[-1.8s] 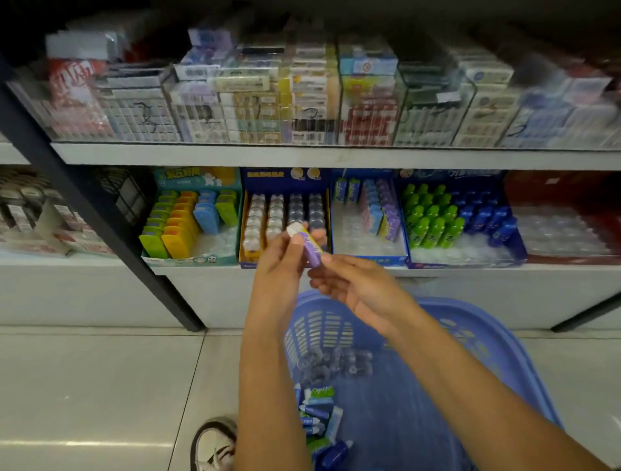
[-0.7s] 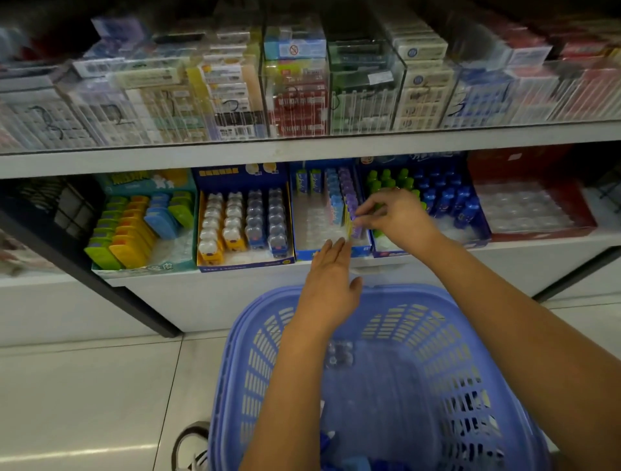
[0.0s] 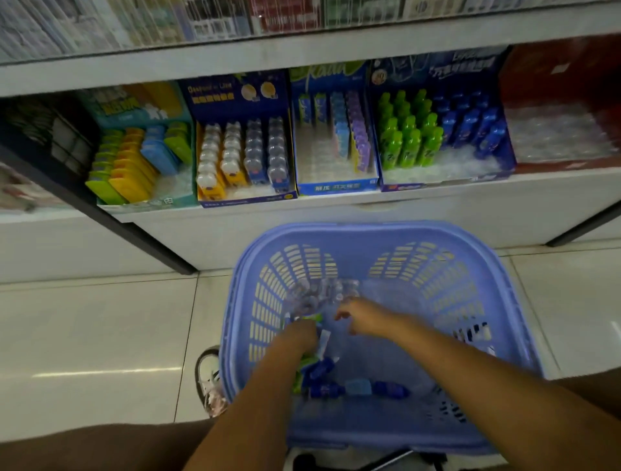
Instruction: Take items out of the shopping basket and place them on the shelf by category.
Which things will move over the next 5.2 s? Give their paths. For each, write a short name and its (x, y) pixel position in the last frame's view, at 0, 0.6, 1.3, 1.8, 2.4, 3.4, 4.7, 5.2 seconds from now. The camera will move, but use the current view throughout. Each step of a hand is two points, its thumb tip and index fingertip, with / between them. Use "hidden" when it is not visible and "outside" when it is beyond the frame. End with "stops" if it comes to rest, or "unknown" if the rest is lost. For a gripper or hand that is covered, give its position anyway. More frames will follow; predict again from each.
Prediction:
pink and blue eraser: (323, 344) (346, 345) (370, 253) (367, 174) (341, 135) hidden hidden hidden
pink and blue eraser: hidden hidden (343, 265) (333, 189) (320, 197) (333, 161) (345, 156) (347, 159)
left hand: (312, 339)/(313, 331) (304, 330)/(301, 326) (349, 254)/(355, 266) (347, 180)/(357, 199) (313, 183)/(329, 189) (322, 153)/(340, 159) (344, 197)/(325, 164) (323, 180)/(323, 176)
right hand: (352, 328)/(339, 318) (351, 339)/(350, 332) (366, 256)/(358, 253) (367, 179)/(363, 166) (345, 130)/(345, 122) (326, 152)/(322, 141) (340, 154)/(339, 142) (336, 154)/(347, 147)

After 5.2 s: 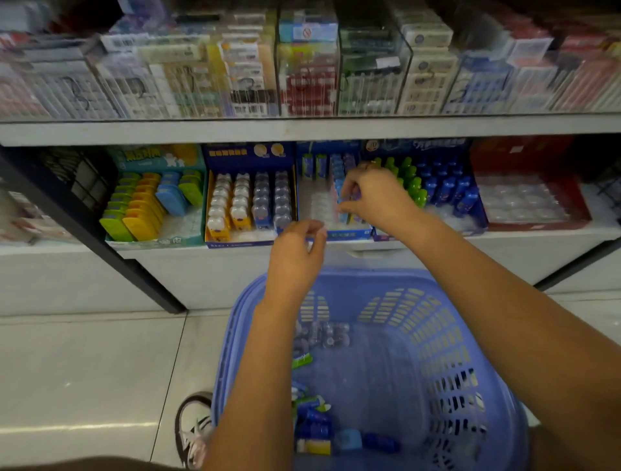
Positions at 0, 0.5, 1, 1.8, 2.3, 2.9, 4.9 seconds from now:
green and blue Kada eraser: hidden hidden hidden (363, 299) (333, 170) (308, 166) (308, 172)
green and blue Kada eraser: hidden hidden hidden (326, 285) (300, 231) (297, 229) (322, 169)
left hand: (324, 229)/(324, 225) (296, 365)/(293, 362) (300, 363)/(296, 354) (330, 294)/(333, 291) (308, 219)/(311, 235) (301, 226)/(302, 231) (347, 240)/(326, 207)
right hand: (336, 207)/(345, 201) (336, 395)/(336, 386) (315, 407)/(331, 415) (362, 300)/(353, 293) (342, 162)/(340, 155) (309, 154)/(313, 150) (317, 163)/(318, 160)

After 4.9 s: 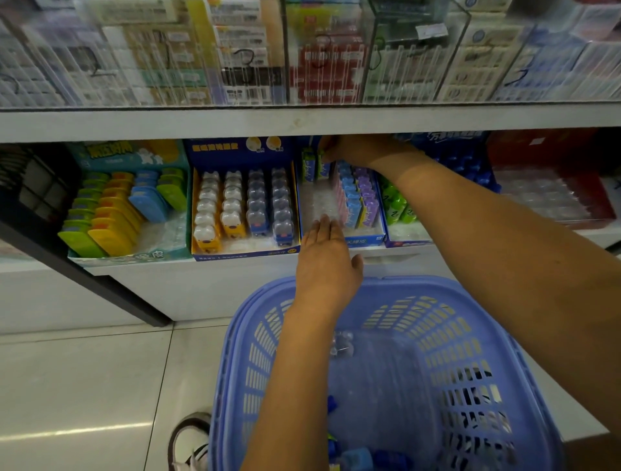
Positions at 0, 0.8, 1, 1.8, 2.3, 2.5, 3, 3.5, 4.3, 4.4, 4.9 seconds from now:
blue Pepsi bottle-shaped eraser: (329, 433) (329, 433) (329, 433) (382, 384) (457, 287) (479, 267) (521, 202) (485, 198) (476, 200) (475, 200) (470, 201)
blue Pepsi bottle-shaped eraser: (324, 458) (324, 458) (324, 458) (331, 451) (396, 297) (418, 281) (428, 276) (438, 258) (452, 231) (452, 227) (453, 196)
left hand: (358, 248)/(332, 210) (336, 320)/(334, 331) (310, 378)/(304, 373) (333, 453)/(317, 429) (416, 283)/(412, 292) (431, 263)/(443, 272) (424, 244)/(442, 264) (426, 256)/(453, 251) (443, 239)/(450, 220) (445, 234)/(453, 216) (434, 259)/(427, 216)
right hand: (320, 159)/(320, 155) (358, 374)/(354, 358) (345, 414)/(337, 392) (369, 383)/(368, 376) (416, 269)/(418, 265) (446, 239)/(438, 244) (496, 196)/(501, 186) (469, 202)/(470, 189) (450, 221)/(437, 209) (453, 219)/(442, 207) (451, 192)/(448, 178)

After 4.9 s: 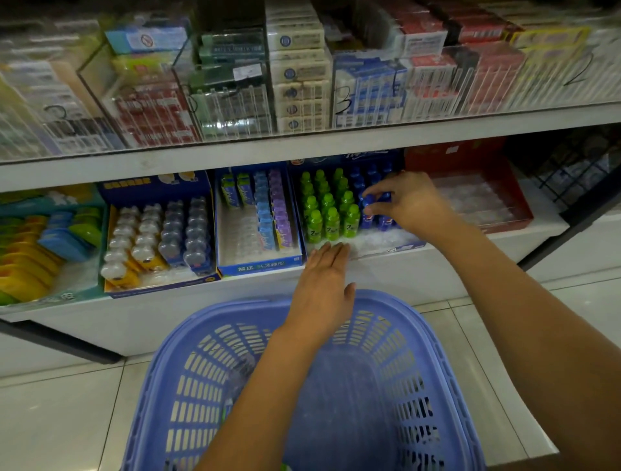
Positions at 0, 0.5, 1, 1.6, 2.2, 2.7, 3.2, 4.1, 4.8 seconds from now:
blue Pepsi bottle-shaped eraser: outside outside outside outside (317, 357) (305, 272) (349, 243) (410, 224) (409, 226)
green and blue Kada eraser: hidden hidden hidden hidden (277, 370) (278, 288) (319, 268) (329, 284) (272, 260)
left hand: (354, 275)/(345, 233) (354, 281)/(346, 238) (277, 397)/(278, 386) (250, 427)/(249, 424) (290, 351)/(291, 358) (312, 287)/(307, 284) (350, 261)/(336, 252) (328, 261)/(348, 257) (268, 246)/(258, 254)
right hand: (365, 207)/(363, 193) (365, 219)/(365, 201) (309, 365)/(312, 355) outside (319, 358)/(310, 356) (317, 274)/(303, 255) (354, 237)/(358, 226) (405, 227)/(408, 207) (259, 292)/(253, 241)

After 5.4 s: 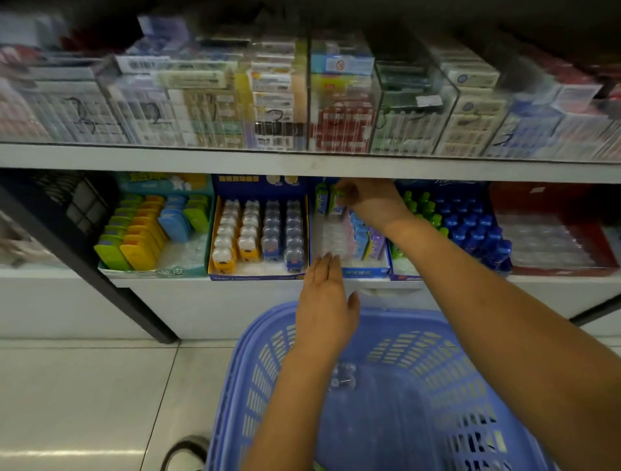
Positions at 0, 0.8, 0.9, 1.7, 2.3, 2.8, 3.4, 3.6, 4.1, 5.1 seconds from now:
green and blue Kada eraser: hidden hidden hidden hidden (365, 353) (356, 212) (324, 203) (323, 206) stops
green and blue Kada eraser: hidden hidden hidden hidden (338, 365) (323, 268) (325, 272) (324, 267) (325, 261) (337, 211)
left hand: (355, 285)/(332, 247) (336, 266)/(341, 270) (337, 295)/(333, 314) (295, 457)/(288, 447) (334, 354)/(338, 368) (321, 275)/(333, 280) (325, 274)/(333, 284) (328, 275)/(330, 285) (326, 252)/(322, 265) (354, 283)/(338, 248)
right hand: (344, 197)/(337, 193) (342, 213)/(345, 210) (342, 279)/(351, 281) (320, 446)/(317, 442) (369, 348)/(357, 333) (364, 207)/(370, 201) (327, 192)/(331, 193) (321, 204)/(321, 199) (331, 253)/(308, 228) (338, 207)/(344, 205)

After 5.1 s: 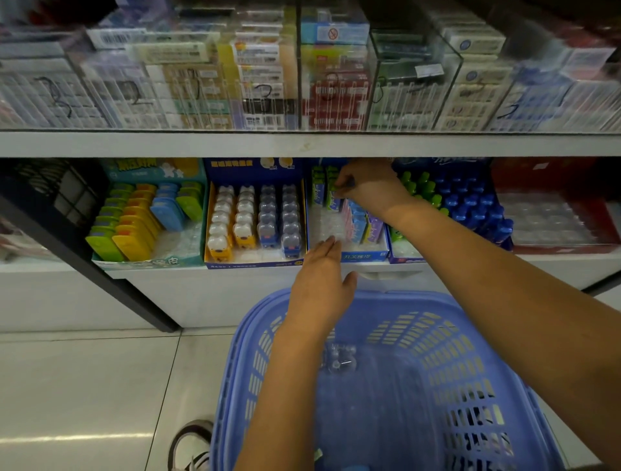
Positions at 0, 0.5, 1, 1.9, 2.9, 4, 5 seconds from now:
green and blue Kada eraser: hidden hidden hidden (352, 320) (319, 195) (319, 202) (319, 202)
green and blue Kada eraser: hidden hidden hidden (339, 317) (323, 252) (318, 227) (335, 204)
left hand: (353, 267)/(336, 232) (326, 270)/(328, 276) (298, 422)/(292, 409) (344, 308)/(345, 312) (316, 256)/(315, 247) (310, 236)/(306, 231) (347, 263)/(337, 235)
right hand: (335, 190)/(342, 188) (337, 244)/(342, 244) (367, 436)/(366, 428) (349, 322)/(347, 317) (323, 182)/(316, 175) (314, 191)/(318, 197) (333, 200)/(329, 189)

